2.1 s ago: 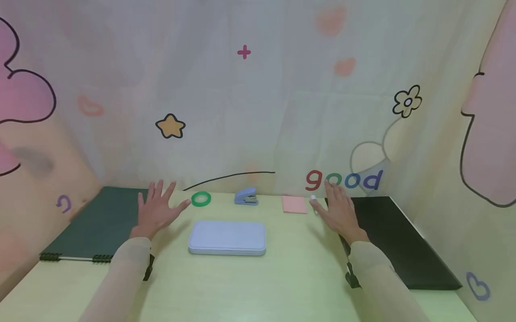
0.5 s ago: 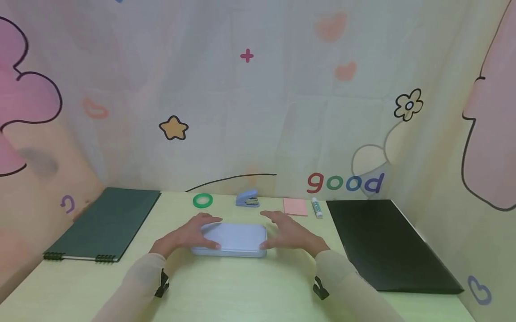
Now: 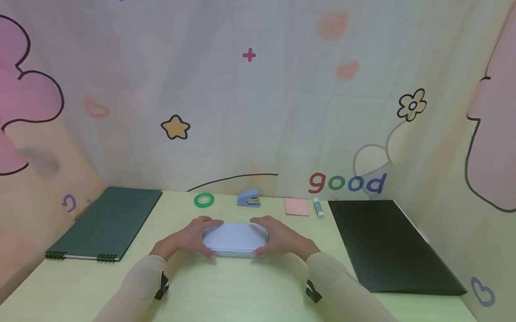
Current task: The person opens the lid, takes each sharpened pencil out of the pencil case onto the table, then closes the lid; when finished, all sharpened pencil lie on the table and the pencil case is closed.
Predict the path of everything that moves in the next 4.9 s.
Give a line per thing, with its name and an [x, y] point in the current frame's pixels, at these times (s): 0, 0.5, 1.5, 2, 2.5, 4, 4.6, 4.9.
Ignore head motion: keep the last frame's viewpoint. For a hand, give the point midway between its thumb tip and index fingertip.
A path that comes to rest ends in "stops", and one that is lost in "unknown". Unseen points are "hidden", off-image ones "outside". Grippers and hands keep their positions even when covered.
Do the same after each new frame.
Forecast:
left hand: [225, 234] [225, 235] [226, 234] [225, 234] [225, 234] [221, 229] [215, 220] [213, 219]
right hand: [254, 232] [250, 237] [250, 237] [250, 237] [250, 237] [255, 223] [258, 212] [260, 204]

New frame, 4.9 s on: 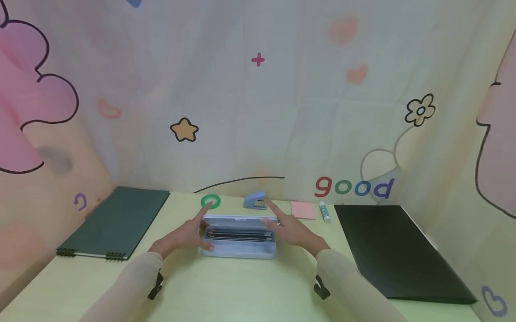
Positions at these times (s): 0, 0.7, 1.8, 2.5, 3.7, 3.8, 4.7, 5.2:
left hand: [219, 220] [217, 221] [221, 225] [226, 233] stops
right hand: [266, 206] [270, 193] [271, 191] [274, 191] [251, 225] [250, 226] stops

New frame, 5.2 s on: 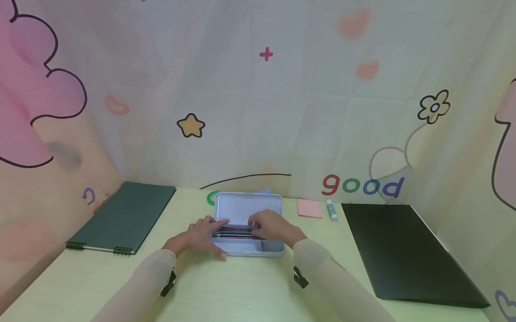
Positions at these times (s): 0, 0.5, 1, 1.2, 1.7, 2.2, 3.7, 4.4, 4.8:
light teal pencil: hidden hidden hidden hidden hidden hidden [247, 227] [260, 230] [265, 231]
right hand: [254, 226] [254, 229] [254, 228] [252, 228] [249, 225] [250, 223] [263, 227] stops

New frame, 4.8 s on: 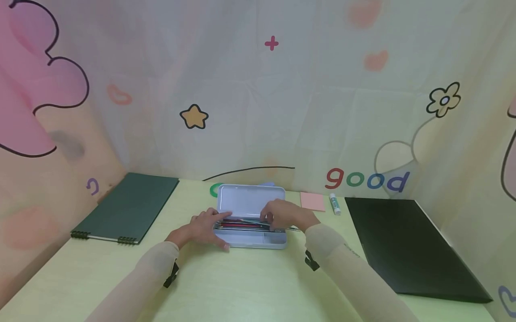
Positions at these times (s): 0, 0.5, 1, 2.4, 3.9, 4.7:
light teal pencil: [268, 224] [275, 225] [291, 222] [323, 230] stops
right hand: [269, 221] [273, 222] [286, 218] [319, 227] [318, 225] [294, 212]

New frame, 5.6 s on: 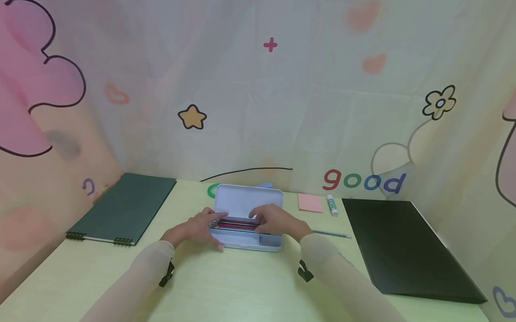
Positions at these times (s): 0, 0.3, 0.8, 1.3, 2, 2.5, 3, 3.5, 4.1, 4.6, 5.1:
dark green pencil: hidden hidden [244, 224] [247, 225] [268, 223] [294, 225] [317, 231] [321, 234] stops
right hand: [255, 221] [253, 224] [250, 227] [249, 225] [271, 221] [290, 222] [313, 227] [321, 230] [324, 228] [320, 226] [295, 217]

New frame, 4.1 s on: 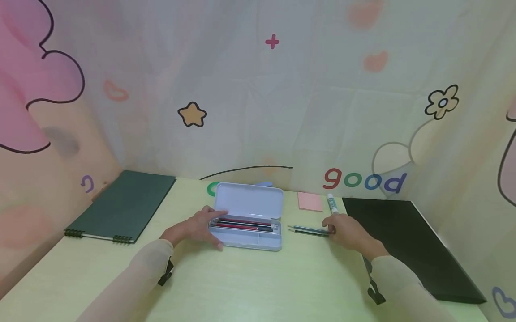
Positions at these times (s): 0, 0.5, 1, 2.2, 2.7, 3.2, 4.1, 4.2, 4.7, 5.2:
red pencil: hidden hidden hidden [241, 225] [241, 225] [241, 225] [243, 228] [243, 227] [247, 227] [263, 226]
right hand: [324, 227] [320, 225] [295, 216] [248, 221] [247, 221] [245, 220] [247, 224] [247, 224] [249, 225] [263, 225]

